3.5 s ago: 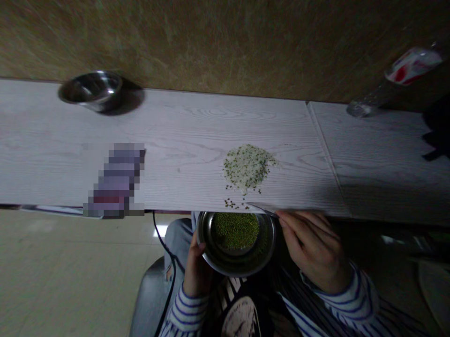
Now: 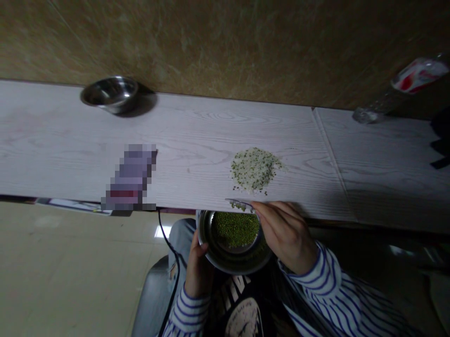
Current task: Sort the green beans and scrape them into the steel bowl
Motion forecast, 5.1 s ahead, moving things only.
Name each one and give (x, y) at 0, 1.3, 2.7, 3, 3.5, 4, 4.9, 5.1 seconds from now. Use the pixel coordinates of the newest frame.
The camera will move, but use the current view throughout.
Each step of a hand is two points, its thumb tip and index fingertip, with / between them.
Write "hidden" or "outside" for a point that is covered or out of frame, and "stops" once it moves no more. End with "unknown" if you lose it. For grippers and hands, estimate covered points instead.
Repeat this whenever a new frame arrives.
steel bowl of green beans: (236, 240) (233, 238) (221, 242) (216, 243) (232, 247) (234, 244) (236, 238) (236, 237)
clear plastic protractor scraper: (242, 204) (251, 192) (224, 209) (251, 200) (272, 206) (285, 200) (289, 194) (291, 192)
left hand: (206, 239)/(210, 220) (202, 238)/(204, 218) (193, 251)/(195, 226) (192, 260)/(189, 233) (203, 260)/(201, 236) (209, 255)/(206, 233) (215, 249)/(208, 226) (215, 247)/(207, 224)
right hand: (262, 213)/(250, 205) (265, 202)/(259, 192) (240, 204)/(231, 201) (271, 202)/(262, 194) (290, 211)/(282, 202) (301, 207)/(295, 197) (302, 202)/(299, 192) (303, 201)/(301, 191)

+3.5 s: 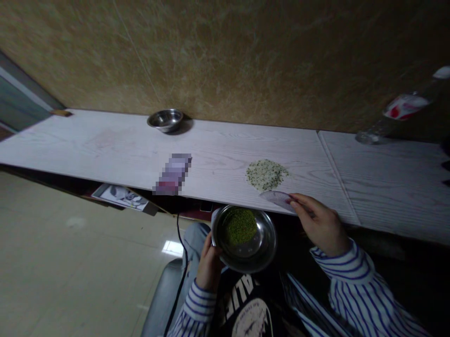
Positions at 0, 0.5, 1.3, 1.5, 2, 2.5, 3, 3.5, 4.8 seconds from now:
steel bowl of green beans: (244, 239) (246, 237) (248, 233) (248, 232) (254, 232) (254, 229) (255, 227) (253, 228) (257, 229)
clear plastic protractor scraper: (278, 199) (289, 197) (294, 196) (296, 194) (304, 184) (304, 165) (287, 169) (273, 178) (275, 169)
left hand: (220, 244)/(218, 228) (225, 242)/(223, 226) (230, 238)/(224, 223) (230, 236)/(224, 221) (235, 232)/(228, 218) (238, 226)/(230, 214) (237, 224)/(231, 212) (235, 225)/(228, 213) (239, 226)/(232, 214)
right hand: (292, 203)/(287, 197) (302, 201)/(298, 195) (305, 201)/(303, 195) (306, 200)/(305, 194) (316, 188)/(312, 183) (313, 166)/(311, 162) (294, 170)/(289, 167) (286, 174)/(279, 173) (288, 169)/(281, 166)

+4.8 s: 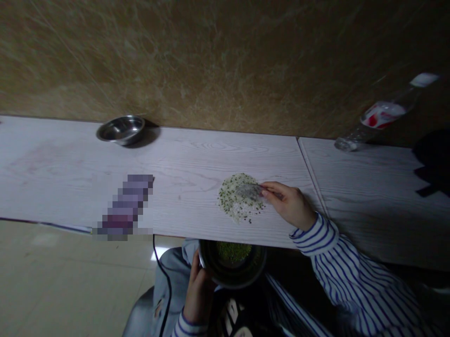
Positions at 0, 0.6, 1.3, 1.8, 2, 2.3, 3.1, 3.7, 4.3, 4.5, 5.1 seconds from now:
steel bowl of green beans: (233, 262) (235, 262) (236, 263) (237, 264) (238, 264) (238, 264) (243, 265) stops
clear plastic protractor scraper: (250, 191) (257, 191) (267, 192) (261, 210) (274, 200) (275, 202) (286, 215) (287, 226) (285, 231) (282, 232) (279, 226)
left hand: (211, 263)/(205, 244) (213, 266)/(208, 245) (214, 266)/(209, 246) (216, 267)/(209, 243) (216, 267)/(210, 244) (216, 267)/(211, 245) (221, 267)/(216, 244) stops
right hand: (264, 192)/(257, 187) (270, 194)/(262, 189) (278, 195)/(272, 190) (276, 211)/(269, 205) (285, 205)/(279, 198) (285, 206)/(280, 199) (300, 219)/(294, 212) (303, 231)/(297, 224) (299, 236)/(295, 230) (298, 238)/(292, 230) (292, 231)/(286, 224)

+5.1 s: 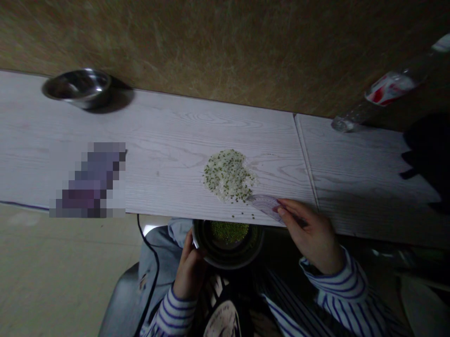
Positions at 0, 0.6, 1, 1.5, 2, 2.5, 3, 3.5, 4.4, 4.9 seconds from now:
clear plastic protractor scraper: (266, 205) (261, 201) (258, 201) (254, 198) (250, 196) (250, 199) (247, 197) (247, 201) (257, 201) (258, 210)
right hand: (279, 210)/(274, 202) (272, 206)/(267, 198) (270, 205)/(265, 198) (267, 202)/(262, 196) (266, 200)/(259, 193) (266, 200)/(258, 195) (263, 197)/(254, 192) (264, 201)/(257, 197) (272, 204)/(265, 198) (273, 218)/(269, 208)

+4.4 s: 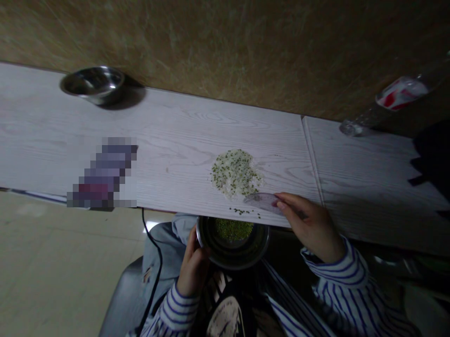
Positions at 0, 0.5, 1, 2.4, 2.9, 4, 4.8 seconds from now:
clear plastic protractor scraper: (264, 201) (265, 210) (256, 214) (254, 198) (243, 176) (263, 176) (255, 182)
right hand: (279, 204)/(272, 198) (279, 218)/(276, 209) (272, 222)/(268, 212) (269, 194)/(261, 192) (254, 170)/(245, 169) (273, 176)/(269, 171) (270, 181)/(262, 176)

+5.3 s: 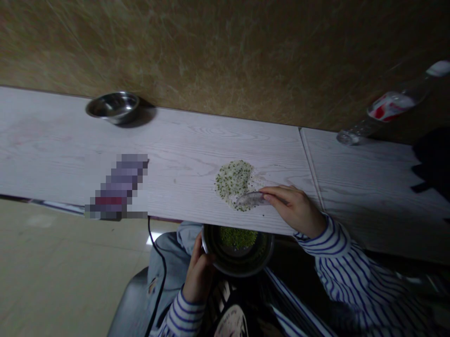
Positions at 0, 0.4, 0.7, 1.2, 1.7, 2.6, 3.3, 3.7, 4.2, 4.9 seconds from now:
clear plastic protractor scraper: (251, 198) (258, 203) (263, 206) (263, 208) (264, 214) (262, 210) (264, 210) (261, 211) (259, 206) (257, 203)
right hand: (265, 195)/(255, 193) (271, 200)/(262, 197) (278, 202)/(270, 201) (278, 205)/(270, 203) (279, 209)/(271, 207) (277, 208)/(269, 203) (279, 209)/(270, 205) (275, 208)/(267, 203) (273, 205)/(265, 200) (271, 203)/(263, 197)

